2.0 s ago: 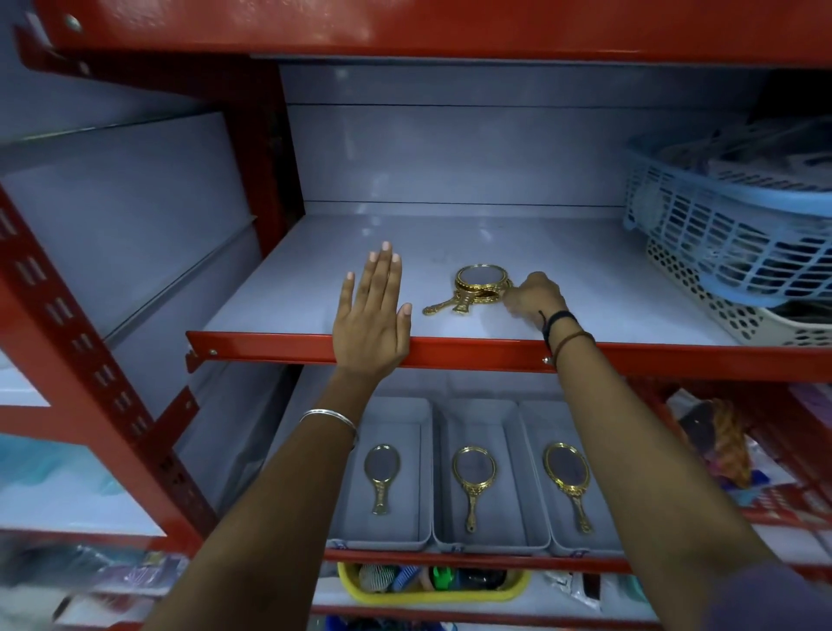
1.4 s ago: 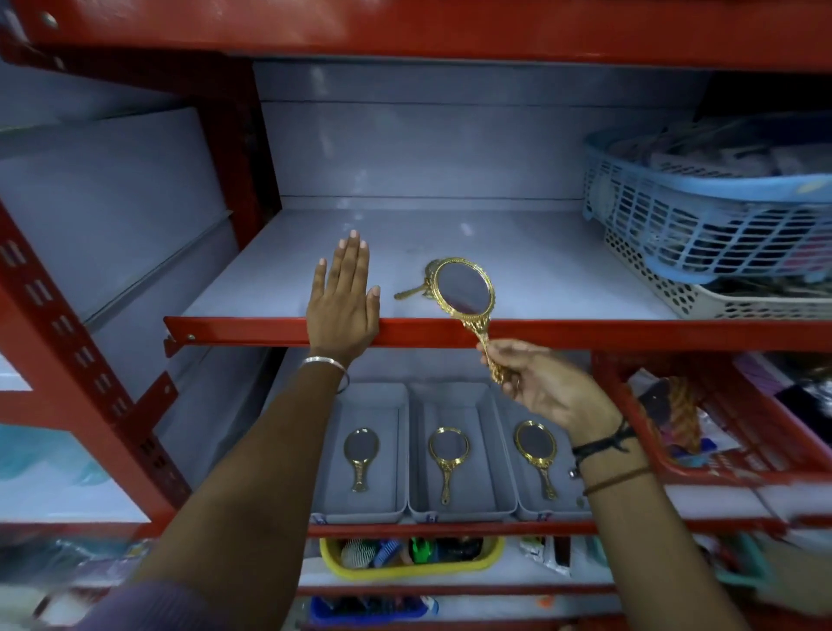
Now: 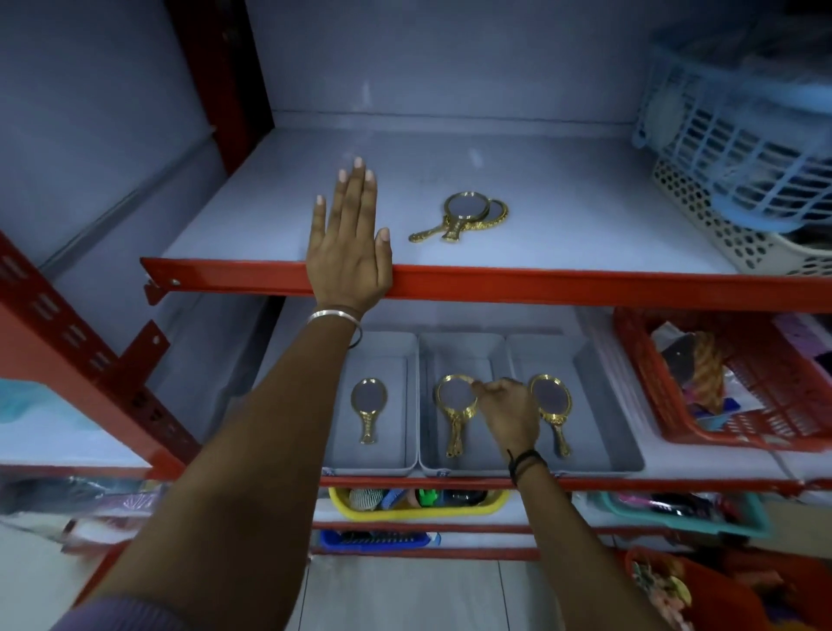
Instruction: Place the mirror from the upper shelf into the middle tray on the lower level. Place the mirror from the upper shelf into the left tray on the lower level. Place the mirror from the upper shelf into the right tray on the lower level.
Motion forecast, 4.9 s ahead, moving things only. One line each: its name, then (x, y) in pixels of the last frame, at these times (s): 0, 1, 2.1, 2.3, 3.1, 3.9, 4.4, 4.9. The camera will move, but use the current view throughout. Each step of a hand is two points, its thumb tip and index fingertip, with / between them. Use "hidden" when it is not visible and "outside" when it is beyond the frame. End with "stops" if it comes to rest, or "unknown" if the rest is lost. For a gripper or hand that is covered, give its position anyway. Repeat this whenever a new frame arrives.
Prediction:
small gold hand mirror: (463, 212) (465, 195) (366, 401) stops
ornate oval gold hand mirror: (478, 219) (478, 219) (478, 219) (478, 219) (476, 213) (517, 197) (569, 379) (557, 401)
left hand: (381, 224)/(360, 174) (345, 221)/(322, 163) (343, 231)/(325, 176) (343, 230)/(326, 177) (343, 234)/(328, 182) (422, 230)/(402, 173) (420, 234)/(397, 185) (418, 228)/(393, 181)
right hand: (473, 376)/(481, 406) (463, 212)/(453, 215) (361, 430)/(367, 434) (361, 416)/(371, 434) (450, 234)/(464, 235) (510, 243)/(512, 241) (588, 427)/(588, 426) (561, 428)/(564, 427)

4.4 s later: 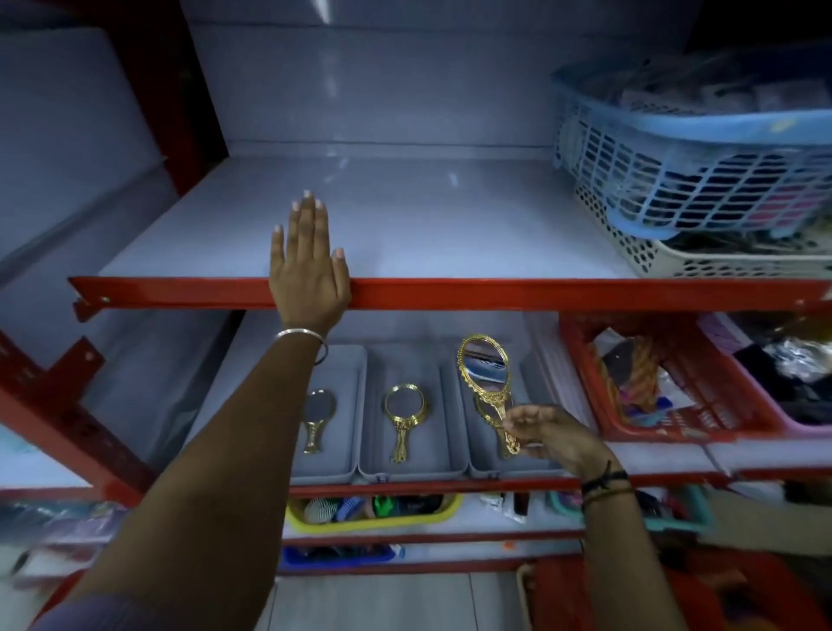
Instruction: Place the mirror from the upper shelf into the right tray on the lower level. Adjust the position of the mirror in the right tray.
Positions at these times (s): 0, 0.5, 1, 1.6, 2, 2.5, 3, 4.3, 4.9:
ornate oval gold hand mirror: (489, 381) (497, 406) stops
left hand: (335, 248)/(313, 205) (332, 243)/(310, 202) (331, 246)/(310, 202) (468, 364)/(464, 323) (481, 400)/(478, 400) (493, 413)/(479, 405) (491, 414)/(482, 412) (497, 418)/(484, 413) (490, 415)/(477, 407)
right hand: (506, 426)/(504, 424) (499, 432)/(505, 431) (499, 432)/(511, 444) (513, 430)/(508, 436) (516, 420)/(513, 428) (511, 419)/(506, 410) (512, 411)/(511, 405) (508, 413)/(507, 407) (507, 402)/(515, 403)

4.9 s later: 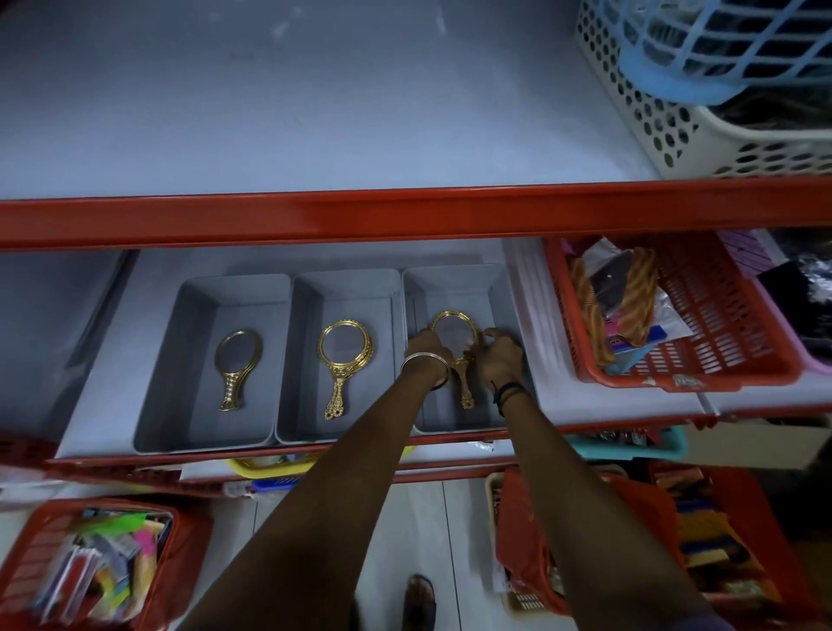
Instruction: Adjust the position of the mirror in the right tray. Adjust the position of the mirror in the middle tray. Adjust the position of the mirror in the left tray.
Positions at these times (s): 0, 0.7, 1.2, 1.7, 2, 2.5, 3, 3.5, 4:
round gold hand mirror: (342, 356) (350, 354) (361, 354) (364, 356) (363, 356) (362, 356) (375, 352) stops
left hand: (443, 358)/(430, 346) (322, 347)/(310, 335) (325, 353)/(316, 341) (324, 350)/(321, 345) (324, 352)/(320, 347) (323, 353)/(318, 345) (198, 316)/(213, 307) (209, 352)/(207, 349) (209, 354)/(211, 347)
right hand: (467, 340)/(478, 338) (370, 356)/(364, 356) (373, 350)/(358, 334) (373, 350)/(362, 335) (375, 354)/(362, 338) (372, 354)/(364, 343) (275, 325)/(284, 309) (251, 366)/(262, 360) (241, 366)/(239, 364)

